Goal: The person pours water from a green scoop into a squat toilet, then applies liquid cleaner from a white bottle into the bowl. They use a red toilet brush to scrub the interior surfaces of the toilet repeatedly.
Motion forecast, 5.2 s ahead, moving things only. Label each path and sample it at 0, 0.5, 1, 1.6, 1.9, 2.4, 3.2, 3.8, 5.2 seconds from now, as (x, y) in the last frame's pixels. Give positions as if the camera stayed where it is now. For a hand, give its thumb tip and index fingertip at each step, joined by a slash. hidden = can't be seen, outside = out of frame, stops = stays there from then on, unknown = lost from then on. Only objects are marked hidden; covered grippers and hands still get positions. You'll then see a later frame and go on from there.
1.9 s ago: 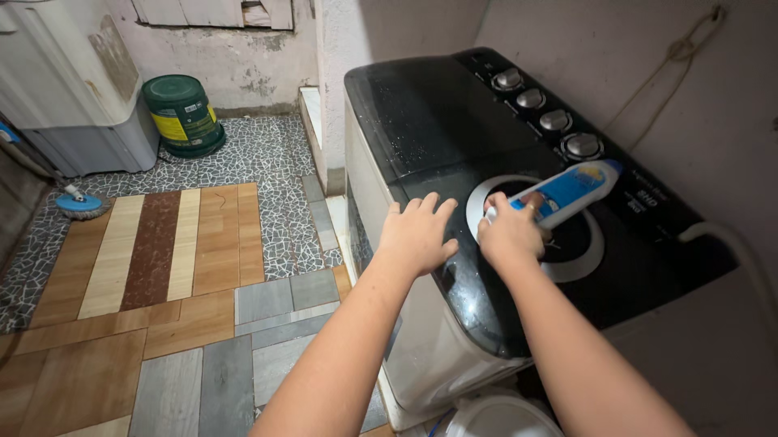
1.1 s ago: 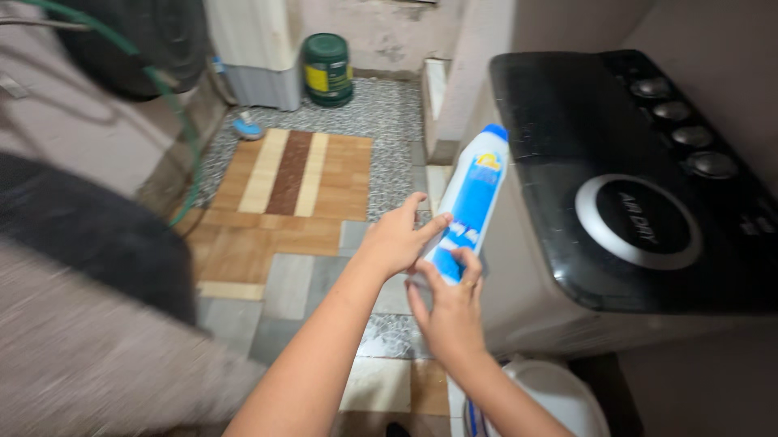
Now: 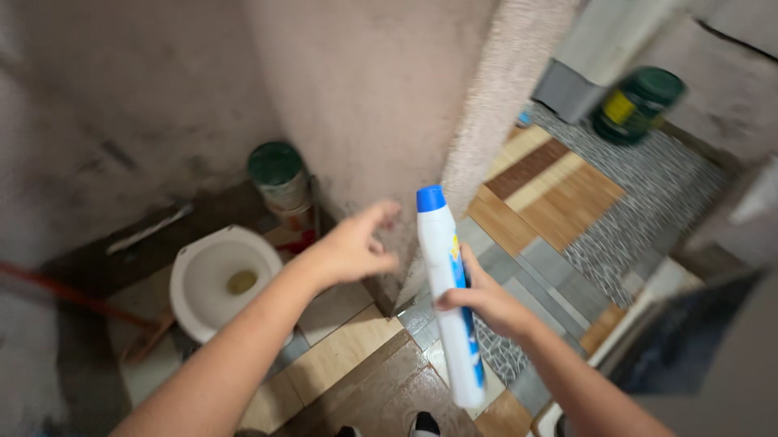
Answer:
white cleaner bottle with blue cap: (451, 295) (434, 306) (305, 326) (196, 340) (187, 315) (165, 271) outside outside outside
left hand: (396, 263)/(397, 207) (345, 249)/(352, 210) (198, 285)/(209, 248) (86, 320)/(98, 282) (90, 329)/(108, 306) (103, 277)/(114, 248) outside outside outside
right hand: (442, 300)/(442, 245) (428, 292)/(380, 280) (297, 310)/(274, 301) (202, 334)/(196, 293) (211, 329)/(193, 299) (209, 286)/(181, 238) outside outside outside

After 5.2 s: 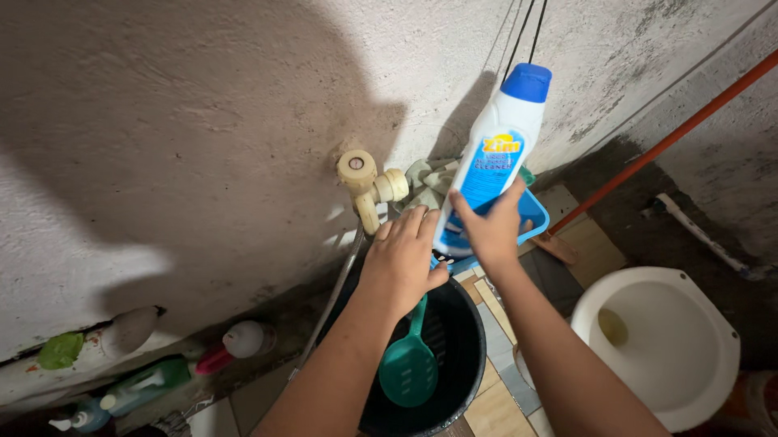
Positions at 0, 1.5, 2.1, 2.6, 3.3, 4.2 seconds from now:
white cleaner bottle with blue cap: (491, 164) (476, 224) stops
green plastic water scoop: (408, 365) (425, 362) (481, 364) outside outside (748, 358)
left hand: (442, 267)/(434, 212) (416, 329)/(421, 299) (471, 355)/(482, 318) (613, 397)/(628, 360) (693, 385)/(718, 342) (702, 320)/(734, 286)
right hand: (454, 195)/(502, 177) (442, 351)/(445, 354) (493, 398)/(492, 418) outside outside (706, 369)/(708, 373)

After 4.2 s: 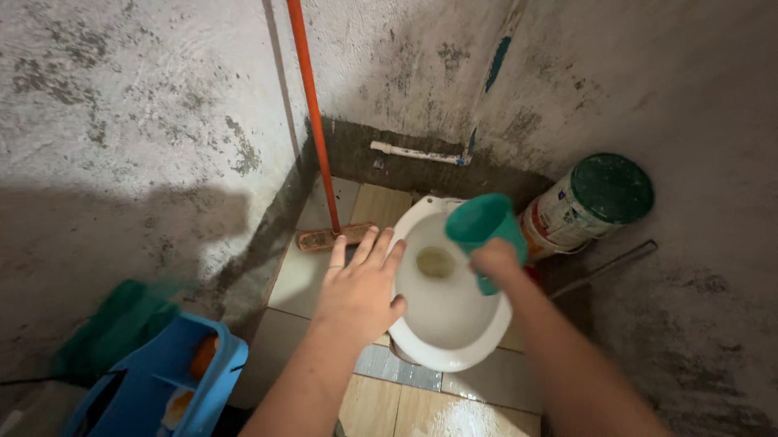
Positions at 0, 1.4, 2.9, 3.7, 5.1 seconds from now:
green plastic water scoop: (486, 231) (570, 334) outside outside outside
left hand: (399, 300)/(398, 242) (460, 399)/(455, 327) outside outside outside
right hand: (474, 263)/(478, 264) (567, 382)/(576, 371) outside outside outside

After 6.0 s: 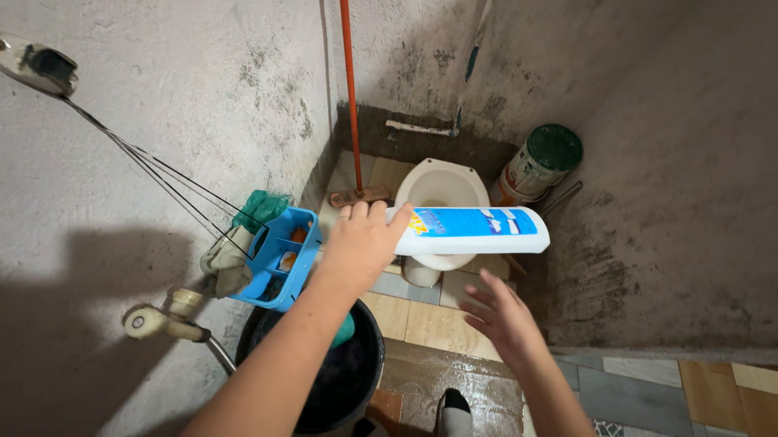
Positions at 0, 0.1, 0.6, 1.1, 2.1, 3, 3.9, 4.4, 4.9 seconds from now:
white cleaner bottle with blue cap: (459, 228) (470, 237) (513, 242) (525, 249) (564, 265) (540, 225) (531, 180) (574, 133) (568, 136)
left hand: (385, 237)/(405, 204) (394, 237)/(418, 207) (429, 268)/(439, 221) (441, 269)/(442, 228) (467, 285)/(488, 252) (546, 199)/(546, 188) (553, 137)/(568, 101) (528, 124)/(529, 99) (525, 132)/(528, 115)
right hand: (488, 274)/(482, 276) (487, 258)/(472, 260) (522, 231)/(518, 229) (539, 239)/(534, 236) (562, 260)/(566, 255) (569, 221)/(548, 230) (524, 179)/(548, 142) (567, 114)/(606, 105) (564, 114)/(599, 109)

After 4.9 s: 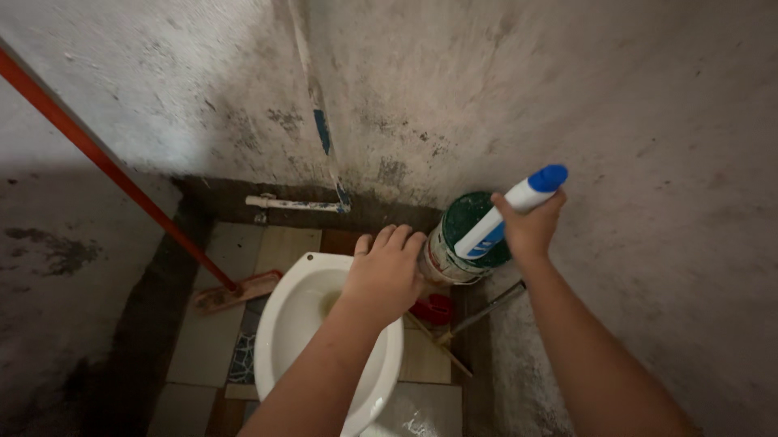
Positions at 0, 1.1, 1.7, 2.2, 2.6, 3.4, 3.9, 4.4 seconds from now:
white cleaner bottle with blue cap: (508, 214) (500, 188) (500, 188) (500, 188) (500, 188) (512, 191) (481, 233) outside
squeegee with metal handle and tan head: (477, 316) (477, 316) (478, 323) (532, 239) (501, 176) (459, 182) (358, 225) outside
left hand: (415, 273)/(419, 234) (459, 279)/(458, 237) (476, 263)/(478, 218) (512, 272)/(512, 231) (482, 201)/(486, 177) (451, 205)/(446, 191) (363, 243)/(360, 223) (274, 436)/(276, 398)
right hand: (494, 196)/(552, 182) (498, 316)/(492, 293) (500, 308)/(506, 307) (569, 205)/(555, 214) (584, 146)/(631, 97) (487, 194)/(534, 180) (450, 257)/(508, 207) outside/(505, 430)

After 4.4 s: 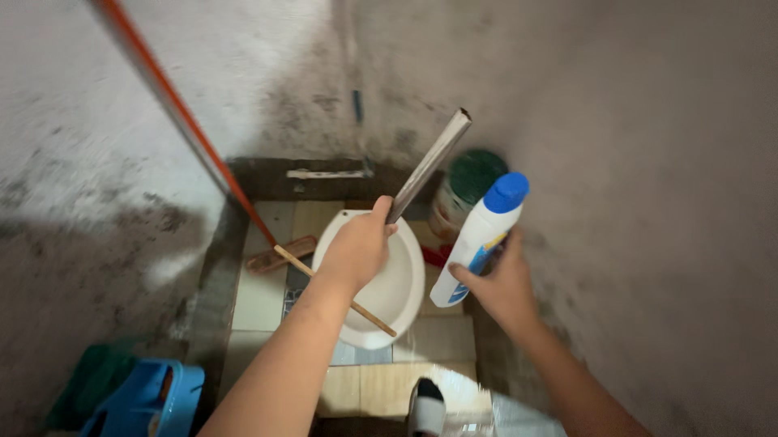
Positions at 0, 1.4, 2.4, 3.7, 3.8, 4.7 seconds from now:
white cleaner bottle with blue cap: (479, 240) hidden outside hidden hidden hidden
squeegee with metal handle and tan head: (389, 218) outside outside hidden hidden hidden
left hand: (390, 226)/(387, 214) outside outside unknown

